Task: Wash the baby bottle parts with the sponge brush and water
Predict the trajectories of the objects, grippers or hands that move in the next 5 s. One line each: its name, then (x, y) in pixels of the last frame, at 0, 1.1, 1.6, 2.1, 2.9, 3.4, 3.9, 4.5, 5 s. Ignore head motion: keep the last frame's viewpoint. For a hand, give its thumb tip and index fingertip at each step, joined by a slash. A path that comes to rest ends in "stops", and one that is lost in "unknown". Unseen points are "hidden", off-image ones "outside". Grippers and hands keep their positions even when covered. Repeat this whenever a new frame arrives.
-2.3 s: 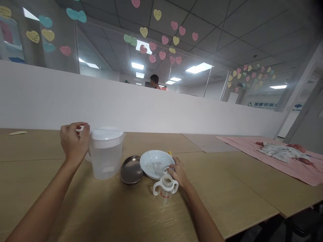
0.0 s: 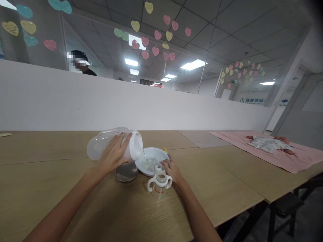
translucent plastic water pitcher: (116, 145) (125, 144) (138, 154) (137, 154) (103, 150) stops
yellow sponge brush with green handle: (166, 151) (166, 151) (166, 151) (166, 151) (166, 151) (166, 151) (169, 153) (170, 148) (168, 144)
left hand: (129, 158)/(133, 135) (129, 152)/(117, 120) (144, 174)/(150, 142) (141, 173)/(146, 139) (109, 137)/(86, 129) (109, 141)/(85, 130) unknown

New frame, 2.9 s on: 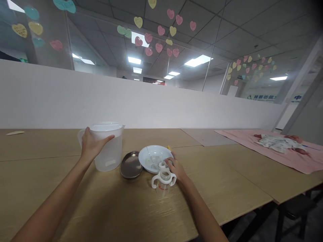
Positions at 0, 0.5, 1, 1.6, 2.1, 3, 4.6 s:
yellow sponge brush with green handle: (169, 149) (169, 149) (173, 150) (174, 146) (171, 141) (165, 146) (166, 149)
bottle straw with white weighted ball: hidden hidden hidden hidden (155, 148) (156, 141) (127, 169)
right hand: (166, 159)/(165, 161) (180, 159)/(179, 157) (176, 163)/(175, 165) (180, 161)/(178, 160) (179, 154)/(177, 158) (177, 156)/(176, 163) (180, 156)/(177, 164)

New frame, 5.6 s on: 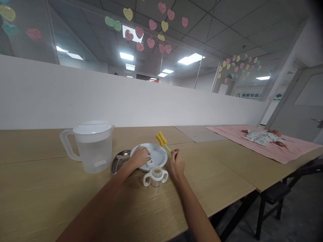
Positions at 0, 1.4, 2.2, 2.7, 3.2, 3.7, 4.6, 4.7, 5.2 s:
yellow sponge brush with green handle: (163, 141) (159, 152) (159, 147) (159, 147) (159, 147) (159, 147) (161, 147) (160, 147) (165, 146)
clear dome bottle cap: hidden (155, 147) (146, 140) (125, 149) (126, 160) (125, 164) stops
right hand: (174, 151)/(173, 152) (173, 156)/(171, 161) (175, 155)/(172, 160) (175, 155)/(172, 160) (174, 155)/(172, 160) (175, 155)/(172, 160) (175, 155)/(173, 162) stops

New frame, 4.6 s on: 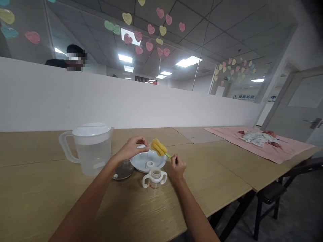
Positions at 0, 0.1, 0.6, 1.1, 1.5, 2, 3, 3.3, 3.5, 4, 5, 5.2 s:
white bottle collar ring: (150, 165) (150, 165) (150, 165) (150, 165) (150, 165) (150, 165) (148, 163) (148, 158) (148, 149) (152, 145) (123, 166) (125, 170)
left hand: (149, 150)/(146, 148) (149, 150)/(146, 148) (148, 150)/(145, 147) (148, 147)/(144, 142) (147, 146)/(145, 143) (123, 163)/(125, 162) (153, 166)/(151, 169) (153, 163)/(152, 160) (150, 149)/(149, 145) (153, 146)/(153, 143) (124, 166)/(129, 161) (124, 166)/(128, 161)

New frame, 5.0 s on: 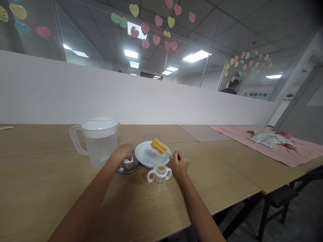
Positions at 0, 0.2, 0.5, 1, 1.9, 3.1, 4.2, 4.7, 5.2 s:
clear baby bottle with white handles: (159, 174) (159, 174) (159, 174) (164, 165) (142, 139) (146, 141) (161, 171) stops
yellow sponge brush with green handle: (160, 147) (160, 147) (166, 142) (183, 134) (156, 145) (177, 143) hidden (173, 166) (173, 166)
thin wire straw brush: (149, 157) (149, 157) (149, 157) (149, 157) (149, 157) (149, 157) (149, 157) (158, 149) (166, 151)
left hand: (129, 160)/(134, 155) (129, 160)/(133, 155) (152, 157)/(151, 157) (167, 173)/(170, 159) (145, 144)/(152, 135) (151, 146)/(150, 131) (154, 155)/(153, 157) (150, 153)/(155, 155) (155, 151)/(157, 153)
right hand: (177, 152)/(175, 159) (177, 152)/(174, 159) (180, 151)/(176, 157) (186, 152)/(180, 153) (173, 156)/(169, 153) (182, 157)/(181, 156) (174, 159)/(173, 162) (175, 153)/(172, 156) (179, 145)/(173, 148)

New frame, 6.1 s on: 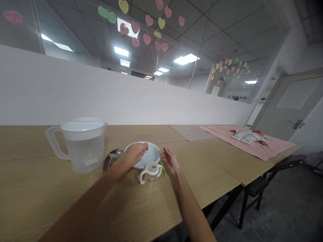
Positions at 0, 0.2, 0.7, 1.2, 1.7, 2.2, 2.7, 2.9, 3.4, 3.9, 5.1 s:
bottle straw with white weighted ball: (111, 161) (111, 161) (111, 161) (111, 161) (111, 161) (111, 161) (111, 161) (110, 165) (140, 154) (143, 149) (148, 150)
left hand: (143, 152)/(147, 154) (142, 152)/(146, 154) (141, 152)/(145, 154) (141, 152)/(144, 154) (140, 153)/(141, 156) (113, 156)/(114, 157) (117, 162)/(117, 161) (114, 156)/(118, 151) (142, 150)/(143, 154) (143, 151)/(146, 152) (146, 153)/(146, 154)
right hand: (165, 149)/(164, 149) (164, 149)/(164, 149) (164, 149)/(163, 149) (164, 149)/(162, 149) (163, 149)/(162, 149) (168, 148)/(167, 148) (169, 147)/(168, 148) (170, 147)/(168, 148) (172, 147)/(171, 148) (173, 147)/(172, 149) (166, 147)/(163, 149)

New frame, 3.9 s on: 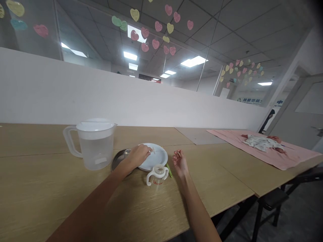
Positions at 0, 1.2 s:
right hand: (179, 149)/(178, 152) (173, 149)/(169, 151)

